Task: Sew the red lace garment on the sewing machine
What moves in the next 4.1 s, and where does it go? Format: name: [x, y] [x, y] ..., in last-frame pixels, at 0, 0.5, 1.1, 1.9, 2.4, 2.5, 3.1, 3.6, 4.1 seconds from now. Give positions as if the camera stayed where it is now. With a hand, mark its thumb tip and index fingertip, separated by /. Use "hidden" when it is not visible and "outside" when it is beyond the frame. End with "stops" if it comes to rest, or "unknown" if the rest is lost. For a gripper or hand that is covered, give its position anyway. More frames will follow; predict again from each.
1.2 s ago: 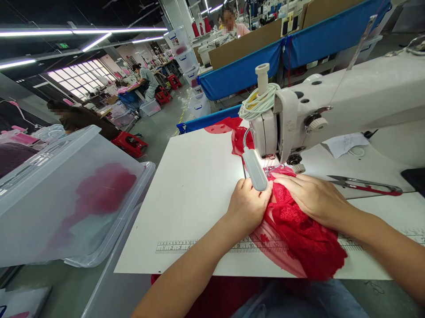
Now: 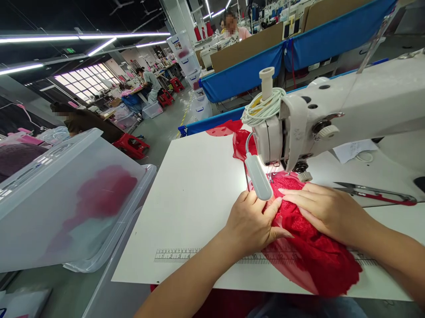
red lace garment: [303, 235] [302, 231] [303, 228] [304, 225] [300, 221] [299, 221] [300, 220] [299, 219] [297, 213]
left hand: [295, 240]/[278, 198] [289, 226]/[277, 191] [290, 223]/[267, 215] [296, 235]/[280, 198] [289, 226]/[277, 193] [288, 225]/[277, 192] [298, 234]/[280, 200] [297, 240]/[280, 200] [293, 229]/[279, 195]
right hand: [302, 202]/[284, 200] [302, 195]/[282, 194] [304, 196]/[283, 199] [306, 193]/[287, 196] [310, 192]/[285, 193] [308, 192]/[283, 191] [307, 195]/[295, 206] [308, 193]/[296, 202] [312, 191]/[295, 199]

